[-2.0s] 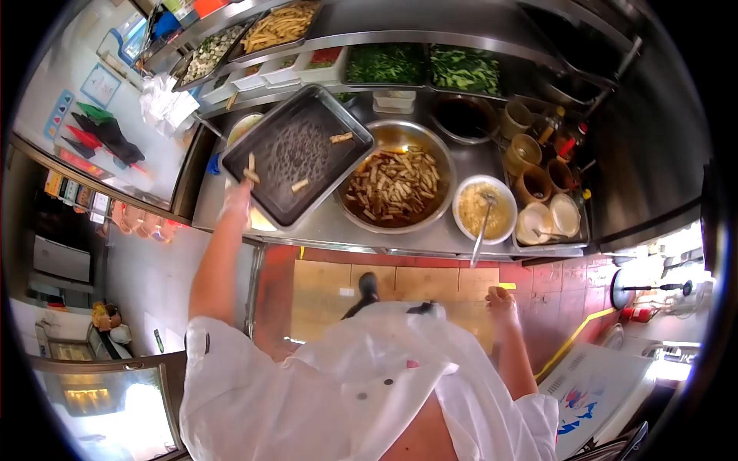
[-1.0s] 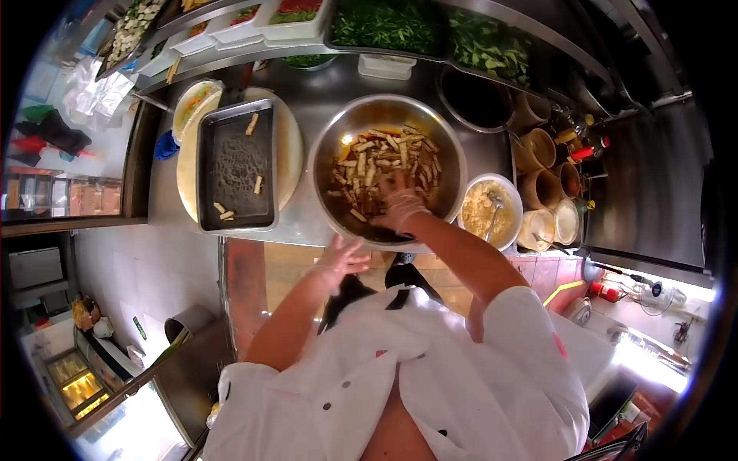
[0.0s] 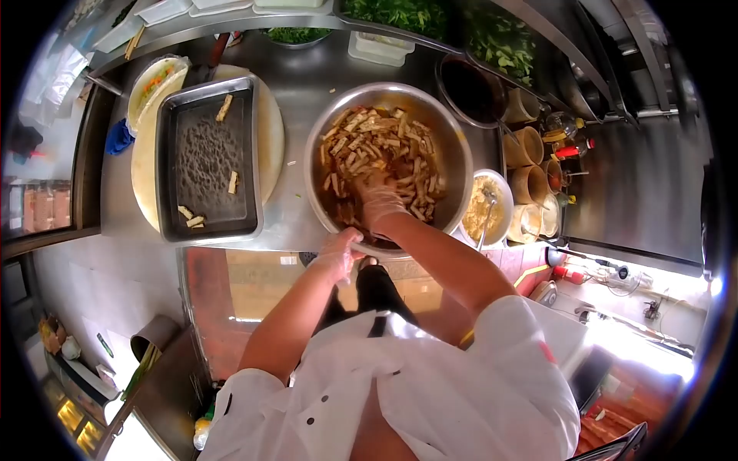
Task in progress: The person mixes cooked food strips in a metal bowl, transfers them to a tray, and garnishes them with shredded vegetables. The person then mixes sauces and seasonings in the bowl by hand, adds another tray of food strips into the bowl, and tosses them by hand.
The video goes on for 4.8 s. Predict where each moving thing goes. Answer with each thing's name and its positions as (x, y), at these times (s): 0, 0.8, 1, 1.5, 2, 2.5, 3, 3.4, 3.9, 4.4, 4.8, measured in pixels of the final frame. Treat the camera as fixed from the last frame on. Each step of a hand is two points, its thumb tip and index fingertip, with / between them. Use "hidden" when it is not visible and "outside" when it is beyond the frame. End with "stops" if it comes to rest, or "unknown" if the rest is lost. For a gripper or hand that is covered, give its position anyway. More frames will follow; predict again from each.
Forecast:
large steel mixing bowl: (389, 169) (390, 192) (391, 197) (385, 173) (377, 178) (366, 171) (361, 202) (359, 195) (374, 182) (377, 160) (368, 164)
batch of sauced food strips: (383, 161) (382, 182) (386, 210) (370, 177) (359, 183) (362, 140) (361, 135) (362, 140) (371, 166) (365, 165) (352, 169)
left hand: (358, 233)/(355, 239) (346, 249)/(349, 248) (348, 256)/(348, 254) (346, 234)/(345, 234) (352, 251)/(346, 253) (341, 247)/(343, 250) (340, 270)/(340, 266) (335, 266)/(336, 263) (334, 240)/(333, 239) (351, 223)/(347, 229) (347, 236)/(344, 247)
right hand: (379, 208)/(361, 173) (375, 230)/(372, 229) (330, 210)/(341, 201) (416, 183)/(401, 193) (366, 244)/(359, 240) (373, 200)/(363, 192) (388, 199)/(374, 188) (378, 184)/(363, 165) (325, 200)/(325, 198) (385, 173)/(390, 181) (357, 229)/(349, 227)

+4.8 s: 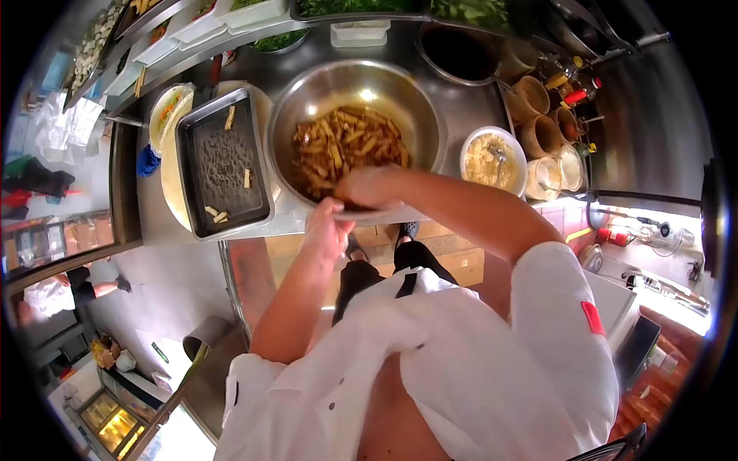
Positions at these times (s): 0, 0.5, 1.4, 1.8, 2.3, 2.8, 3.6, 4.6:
large steel mixing bowl: (355, 139) (353, 133) (366, 147) (343, 151) (355, 182) (347, 148) (355, 167) (360, 132)
batch of sauced food strips: (348, 148) (350, 115) (358, 132) (346, 155) (325, 181) (330, 151) (351, 133) (355, 139)
left hand: (340, 206)/(340, 217) (342, 208)/(344, 214) (342, 208)/(340, 211) (322, 209)/(324, 212) (329, 239)/(332, 240) (341, 208)/(345, 211) (341, 232)/(342, 231) (346, 196)/(349, 205)
right hand: (353, 200)/(348, 200) (376, 172)/(370, 169) (354, 198)/(352, 198) (359, 112)/(375, 113) (350, 209)/(346, 201) (352, 206)/(351, 200) (380, 176)/(381, 175) (378, 136)/(370, 151)

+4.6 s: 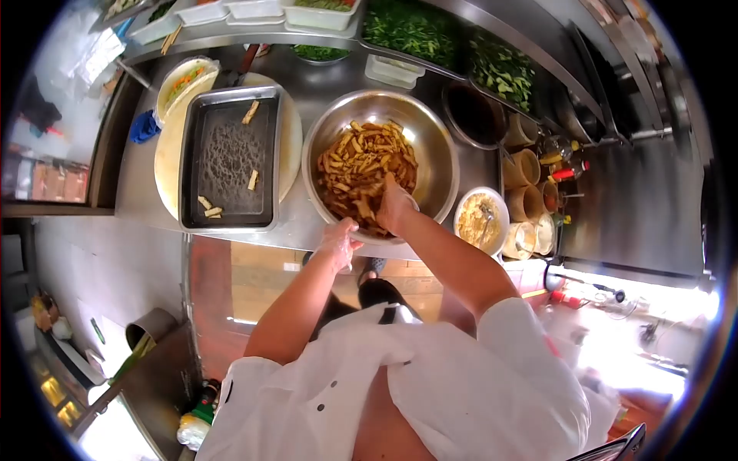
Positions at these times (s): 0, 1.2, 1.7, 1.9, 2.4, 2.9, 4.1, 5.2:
large steel mixing bowl: (381, 167) (373, 186) (382, 168) (387, 172) (224, 185) (138, 145) (106, 147) (103, 121)
batch of sauced food strips: (367, 171) (373, 169) (401, 172) (394, 174) (219, 197) (186, 153) (219, 163) (220, 168)
left hand: (354, 224)/(352, 233) (339, 244)/(341, 248) (321, 190)/(311, 188) (329, 205)/(324, 199) (144, 242)/(140, 217) (115, 203)/(117, 184) (105, 230)/(100, 224) (76, 234)/(59, 207)
right hand: (389, 174)/(375, 185) (399, 224)/(390, 222) (420, 139)/(412, 145) (390, 186)/(388, 176) (375, 92)/(324, 108) (251, 135)/(249, 159) (236, 169)/(245, 179) (139, 157)/(139, 155)

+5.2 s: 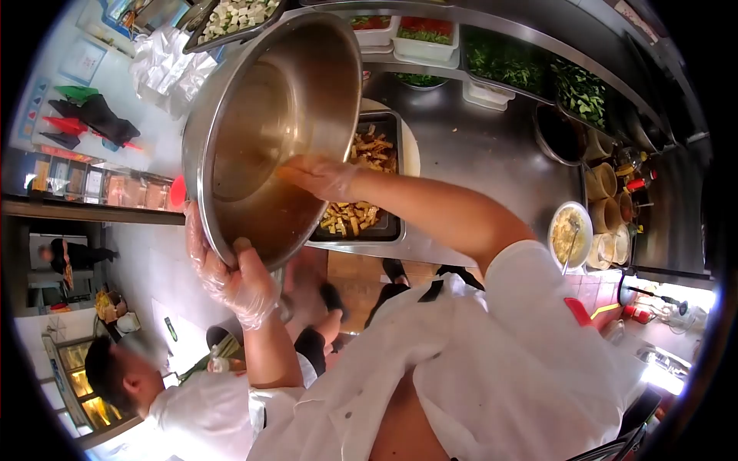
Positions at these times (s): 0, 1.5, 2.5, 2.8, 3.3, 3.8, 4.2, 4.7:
rectangular metal tray: (357, 176) (357, 176) (357, 176) (357, 176) (357, 176) (357, 176) (357, 176) (340, 198)
large steel mixing bowl: (272, 141) (285, 144) (300, 174) (256, 222) (280, 222) (494, 208) (501, 214) (501, 214)
batch of sauced food strips: (360, 179) (360, 179) (360, 179) (360, 179) (360, 179) (360, 179) (360, 179) (341, 194)
left hand: (235, 246)/(219, 219) (241, 240)/(222, 211) (266, 268)/(253, 254) (233, 309)/(212, 298) (252, 301)/(229, 288) (452, 226)/(443, 219) (373, 247)/(372, 246) (332, 247)/(335, 248)
right hand: (285, 175)/(278, 173) (307, 92)/(289, 76) (362, 153)/(335, 160) (357, 118)/(342, 131) (394, 107)/(375, 114) (493, 232)/(488, 223) (489, 237)/(498, 217) (478, 245)/(499, 217)

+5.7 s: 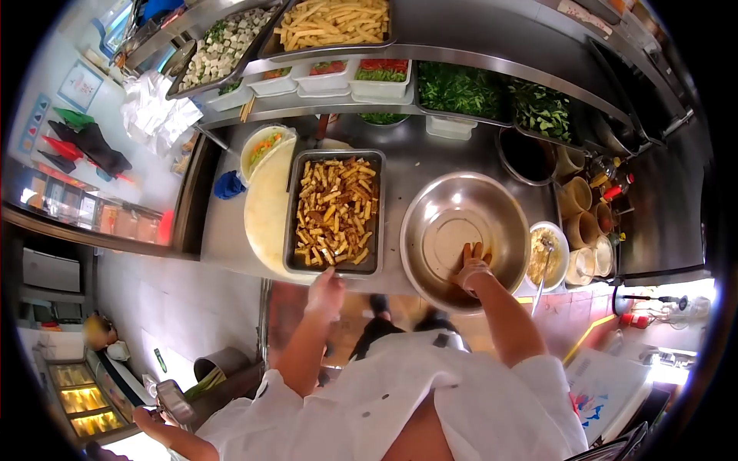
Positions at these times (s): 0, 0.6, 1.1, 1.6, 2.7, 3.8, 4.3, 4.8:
plastic tub of white shreds: (450, 127) (450, 127) (450, 127) (458, 134) (446, 143) stops
handful of white vegetable shreds: hidden hidden hidden hidden (436, 137) (328, 204) (331, 216) (332, 215)
left hand: (331, 272)/(330, 270) (376, 112)/(365, 80) (425, 154)/(432, 135) (444, 152)/(445, 133) (434, 120)/(434, 123) (331, 187)/(333, 182) (333, 201)/(337, 193) (399, 168)/(405, 157)

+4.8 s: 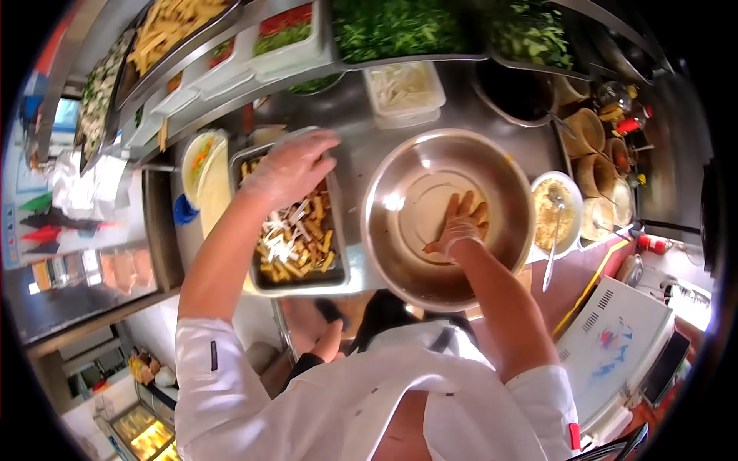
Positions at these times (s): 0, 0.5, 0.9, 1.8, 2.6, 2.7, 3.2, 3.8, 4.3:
handful of white vegetable shreds: hidden (407, 91) (359, 90) (270, 209) (276, 192) stops
handful of green vegetable shreds: hidden hidden hidden hidden hidden hidden hidden (285, 51) (229, 104)
left hand: (330, 163)/(336, 142) (409, 90)/(411, 88) (355, 93)/(349, 86) (265, 233)/(263, 220) (256, 200)/(255, 169) (259, 175)/(255, 138) (285, 84)/(272, 62) (287, 46)/(283, 37) (213, 103)/(209, 96)

